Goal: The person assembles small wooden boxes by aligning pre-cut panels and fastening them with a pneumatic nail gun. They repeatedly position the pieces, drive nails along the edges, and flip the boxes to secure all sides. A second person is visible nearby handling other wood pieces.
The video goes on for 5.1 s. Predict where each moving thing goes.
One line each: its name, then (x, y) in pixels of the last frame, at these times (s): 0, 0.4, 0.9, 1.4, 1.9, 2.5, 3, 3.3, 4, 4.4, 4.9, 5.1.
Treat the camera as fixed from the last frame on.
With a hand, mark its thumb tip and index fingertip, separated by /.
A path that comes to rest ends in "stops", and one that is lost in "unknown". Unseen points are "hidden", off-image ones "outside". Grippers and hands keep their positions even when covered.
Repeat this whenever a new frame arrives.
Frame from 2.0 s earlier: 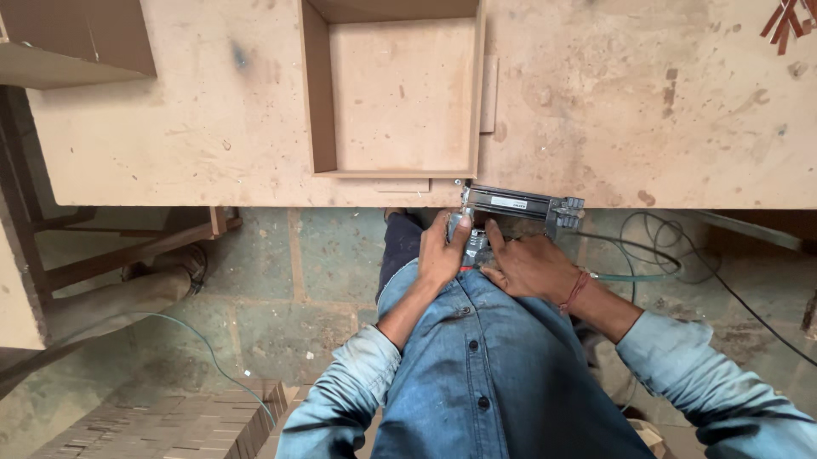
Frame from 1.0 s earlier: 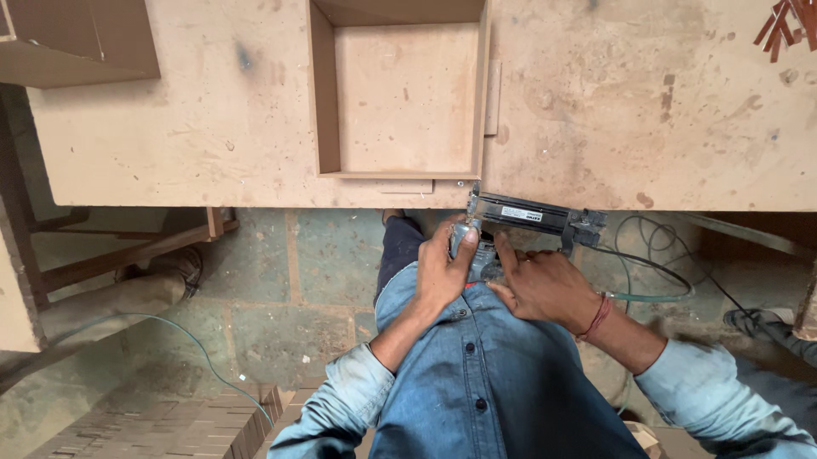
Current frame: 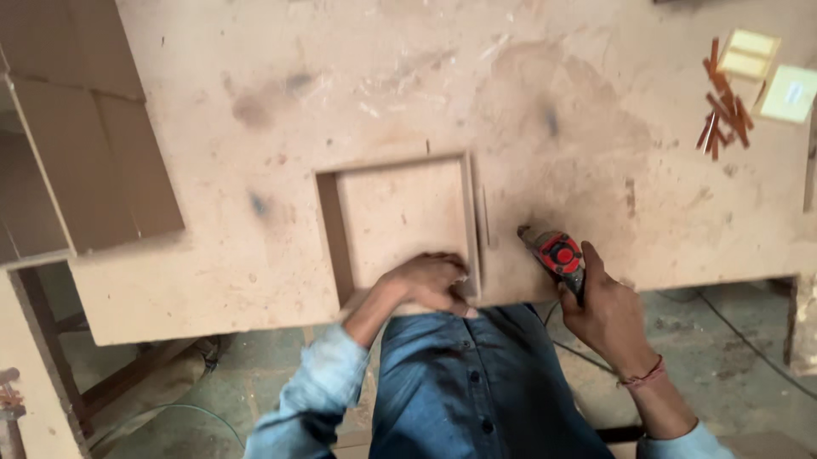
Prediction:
grey and red pneumatic nail gun: (559, 259) (534, 167) (526, 172) (525, 184) (526, 184) (538, 154) (486, 65) (481, 61) (506, 70) (514, 70) (549, 95) (577, 138)
open square wooden box frame: (398, 232) (385, 224) (390, 201) (391, 197) (392, 191) (392, 195) (395, 195) (393, 194) (395, 195) (398, 198) (382, 202) (395, 227)
left hand: (473, 303)/(464, 274) (464, 151)/(427, 137) (456, 159)/(440, 157) (459, 164)/(431, 155) (456, 167)/(422, 144) (461, 166)/(422, 146) (476, 166)/(412, 154) (479, 166)/(415, 152) (479, 164)/(416, 149) (481, 165)/(418, 150) (341, 184)/(302, 169) (314, 171)/(322, 166)
right hand: (563, 287)/(588, 237) (534, 173)/(533, 174) (523, 186)/(519, 183) (524, 199)/(521, 196) (526, 203)/(528, 196) (547, 169)/(541, 153) (494, 68)/(500, 66) (494, 60)/(500, 58) (530, 57)/(526, 61) (536, 57)/(517, 65) (560, 122)/(566, 103) (581, 156)/(589, 145)

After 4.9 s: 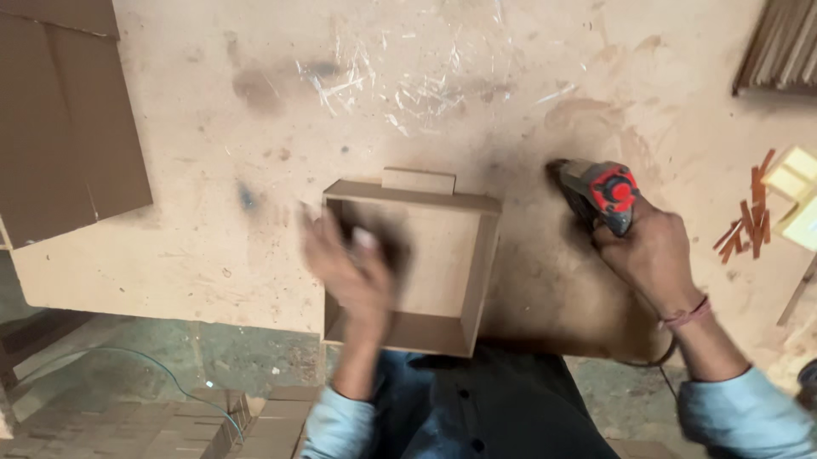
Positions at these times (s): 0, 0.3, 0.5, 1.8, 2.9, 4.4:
grey and red pneumatic nail gun: (600, 194) (608, 242) (617, 239) (380, 101) (408, 126) (266, 217)
open square wooden box frame: (408, 268) (407, 282) (408, 277) (403, 233) (397, 228) (379, 250)
left hand: (366, 233)/(325, 204) (332, 197)/(338, 187) (339, 193)/(344, 182) (327, 173)/(329, 165) (287, 183)/(275, 163) (243, 207)/(241, 170)
right hand: (602, 227)/(612, 209) (606, 262)/(616, 252) (616, 255)/(628, 251) (377, 108)/(381, 104) (432, 131)/(435, 125) (217, 244)/(274, 214)

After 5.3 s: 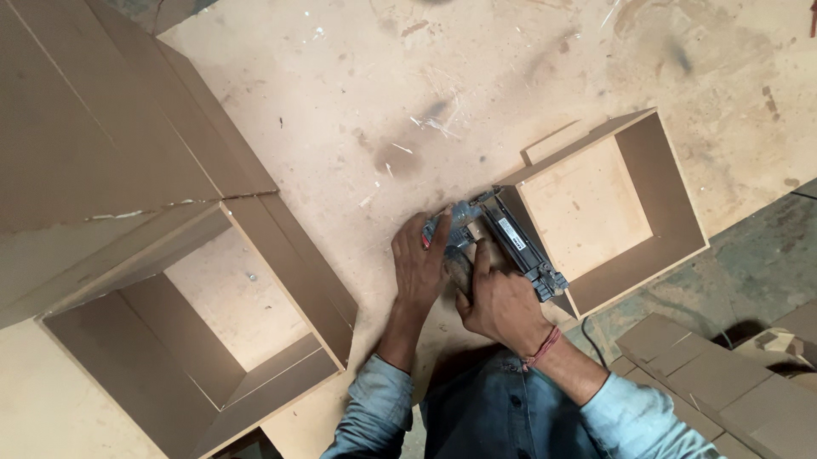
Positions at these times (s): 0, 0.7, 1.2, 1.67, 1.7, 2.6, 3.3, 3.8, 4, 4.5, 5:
grey and red pneumatic nail gun: (483, 242) (483, 237) (531, 301) (675, 324) (678, 322) (675, 224) (664, 210) (679, 211) (679, 210) (691, 214) (706, 215)
open square wooden box frame: (603, 210) (603, 210) (603, 210) (614, 180) (614, 176) (715, 93) (714, 85) (708, 84) (707, 83) (722, 89) (720, 88)
left hand: (438, 251)/(446, 213) (435, 254)/(446, 211) (492, 281)/(500, 243) (523, 278)/(550, 245) (523, 278)/(550, 245) (674, 174)/(728, 147) (677, 163)/(730, 136) (679, 163)/(718, 135) (679, 162)/(717, 135) (716, 151)/(720, 117) (719, 146)/(714, 115)
right hand: (464, 295)/(491, 240) (460, 296)/(492, 237) (546, 370)/(567, 284) (662, 384)/(735, 349) (665, 386)/(740, 352) (675, 238)/(661, 226) (662, 228)/(653, 215) (674, 231)/(666, 215) (673, 231)/(667, 216) (683, 233)/(679, 217) (709, 237)/(695, 223)

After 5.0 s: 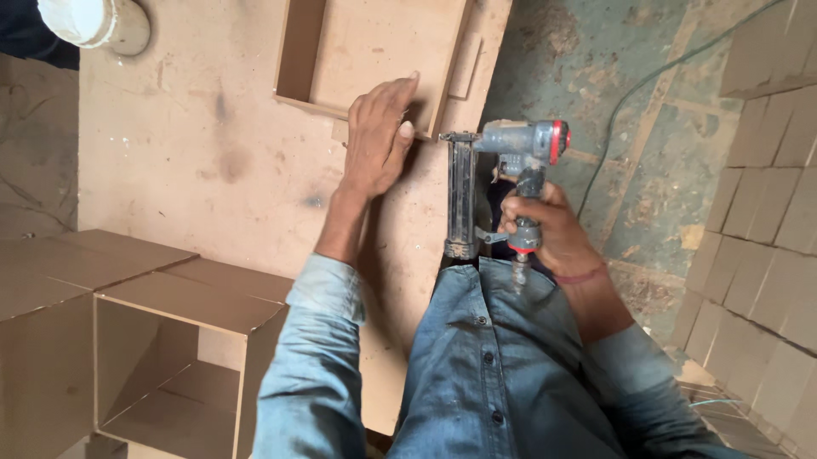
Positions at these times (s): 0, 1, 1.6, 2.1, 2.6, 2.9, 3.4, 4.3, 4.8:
grey and red pneumatic nail gun: (504, 172) (426, 225) (434, 233) (421, 227) (429, 222) (450, 245) (608, 190) outside outside
open square wooden box frame: (373, 57) (411, 74) (411, 74) (411, 74) (411, 74) (411, 74) (424, 167) (451, 240) (482, 295)
left hand: (407, 122)/(409, 75) (441, 193)/(416, 188) (439, 199)/(415, 193) (432, 198)/(408, 192) (434, 197)/(412, 191) (425, 204)/(412, 179) (459, 285)/(453, 259) (418, 304)/(408, 299) outside
right hand: (513, 200)/(502, 184) (440, 258)/(461, 212) (440, 264)/(461, 215) (434, 268)/(455, 213) (434, 265)/(456, 214) (463, 278)/(488, 223) (630, 215)/(671, 157) (501, 191)/(517, 162) (594, 172)/(576, 167)

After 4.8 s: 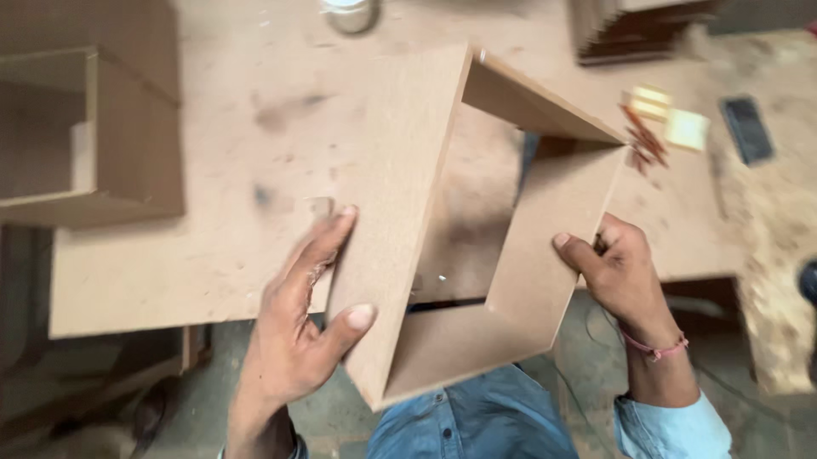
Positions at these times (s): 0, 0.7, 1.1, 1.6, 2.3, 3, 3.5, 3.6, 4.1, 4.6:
open square wooden box frame: (472, 229) (708, 267) outside (799, 222) outside outside outside outside outside outside
angle grinder with black disc: hidden outside outside outside outside (710, 235) (732, 262) (736, 268) (760, 296) outside
left hand: (368, 302)/(344, 217) (577, 249)/(603, 198) outside outside outside outside outside outside outside (808, 228)/outside
right hand: (559, 238)/(551, 232) (738, 333)/(714, 330) outside outside (808, 380)/outside (703, 241)/(724, 224) (694, 223)/(714, 206) (694, 229)/(717, 209) (741, 319)/(795, 282) (801, 296)/outside

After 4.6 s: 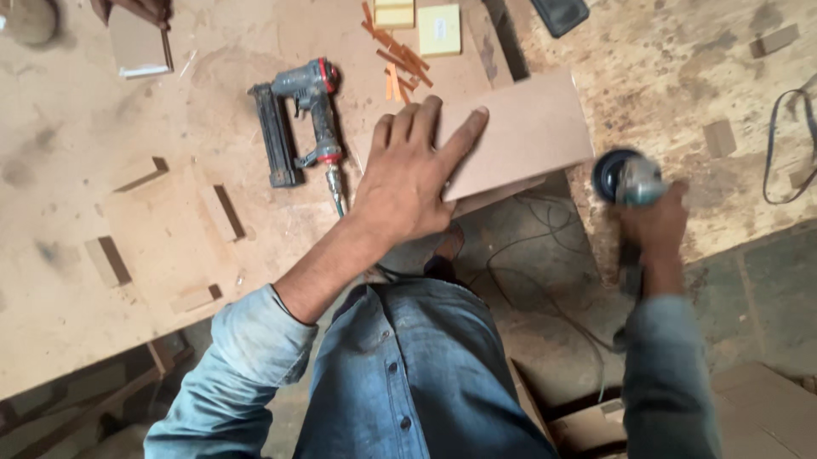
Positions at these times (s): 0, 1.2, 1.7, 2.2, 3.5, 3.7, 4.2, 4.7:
open square wooden box frame: (492, 143) outside outside outside outside outside stops
rectangular wooden panel: hidden hidden hidden hidden (39, 24) (16, 111) outside outside
rectangular wooden panel: hidden hidden hidden hidden (34, 14) (11, 102) (69, 449) (176, 386)
left hand: (445, 203)/(481, 113) outside outside outside unknown
right hand: (608, 210)/(675, 185) outside outside outside (93, 108)/(81, 25) (63, 187)/(52, 117) outside/(93, 449) (174, 411)/(194, 396)

